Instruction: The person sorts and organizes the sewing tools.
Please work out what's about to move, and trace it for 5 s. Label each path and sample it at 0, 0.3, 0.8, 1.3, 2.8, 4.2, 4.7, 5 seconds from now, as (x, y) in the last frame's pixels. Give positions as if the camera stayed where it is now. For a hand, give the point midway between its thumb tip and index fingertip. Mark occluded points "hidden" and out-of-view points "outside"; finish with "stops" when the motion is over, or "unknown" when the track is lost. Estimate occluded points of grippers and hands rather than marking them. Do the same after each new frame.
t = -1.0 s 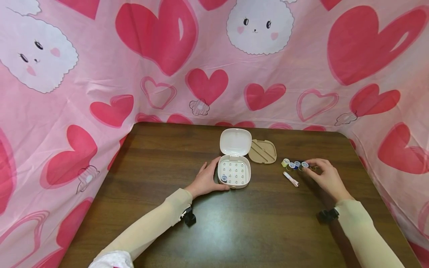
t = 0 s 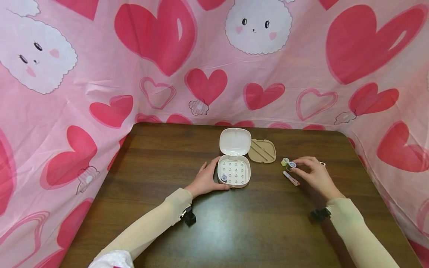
dark green thread spool: (291, 166) (288, 167) (284, 168) (278, 167) (256, 166) (235, 175) (232, 178) (231, 179)
right hand: (294, 167) (291, 168) (287, 169) (280, 169) (257, 167) (237, 178) (233, 180) (232, 181)

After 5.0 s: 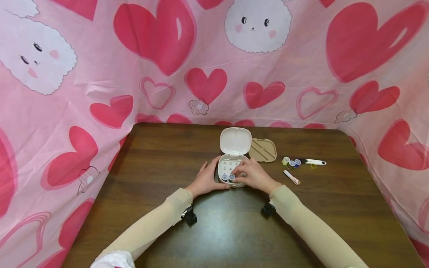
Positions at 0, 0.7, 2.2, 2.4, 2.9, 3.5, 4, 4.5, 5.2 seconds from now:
right hand: (233, 181) (231, 181) (246, 172) (251, 172) (264, 174) (283, 172) (296, 170) (302, 168) (301, 164)

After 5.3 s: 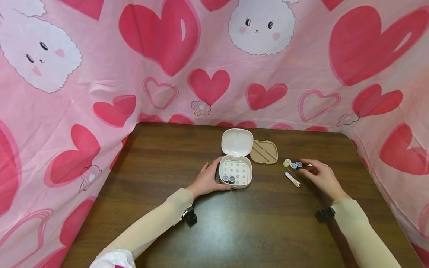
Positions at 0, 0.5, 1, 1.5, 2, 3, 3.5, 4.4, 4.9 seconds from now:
blue thread spool: (298, 165) (298, 166) (299, 165) (299, 165) (301, 166) (302, 164) (298, 164) (286, 165) (278, 164)
right hand: (303, 167) (302, 167) (301, 167) (302, 167) (304, 167) (306, 166) (302, 166) (289, 166) (282, 166)

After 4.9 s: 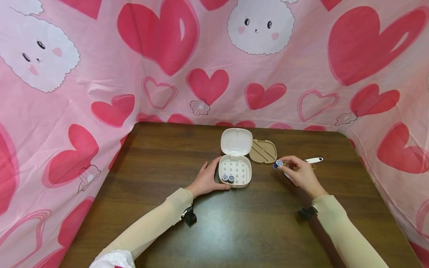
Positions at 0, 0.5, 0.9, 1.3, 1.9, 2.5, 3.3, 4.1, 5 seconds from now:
blue thread spool: (278, 164) (269, 165) (260, 168) (253, 170) (242, 174) (239, 178) stops
right hand: (281, 166) (271, 166) (262, 168) (254, 171) (244, 176) (241, 179) stops

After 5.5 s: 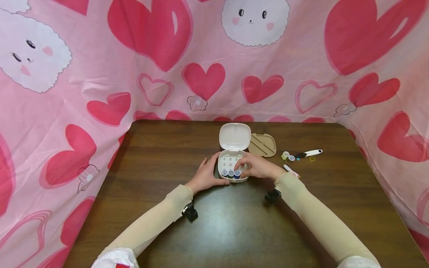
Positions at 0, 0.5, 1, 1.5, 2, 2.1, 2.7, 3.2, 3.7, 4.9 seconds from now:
right hand: (238, 175) (238, 175) (241, 170) (250, 164) (266, 164) (272, 161) (290, 159) (298, 158) (296, 159) (293, 161)

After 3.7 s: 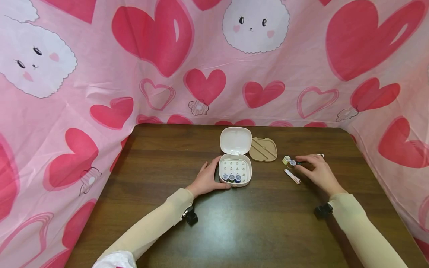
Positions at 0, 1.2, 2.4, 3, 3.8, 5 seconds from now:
dark brown thread spool: (292, 164) (291, 164) (293, 166) (290, 167) (282, 169) (264, 170)
right hand: (298, 164) (294, 165) (296, 168) (294, 170) (286, 171) (266, 171)

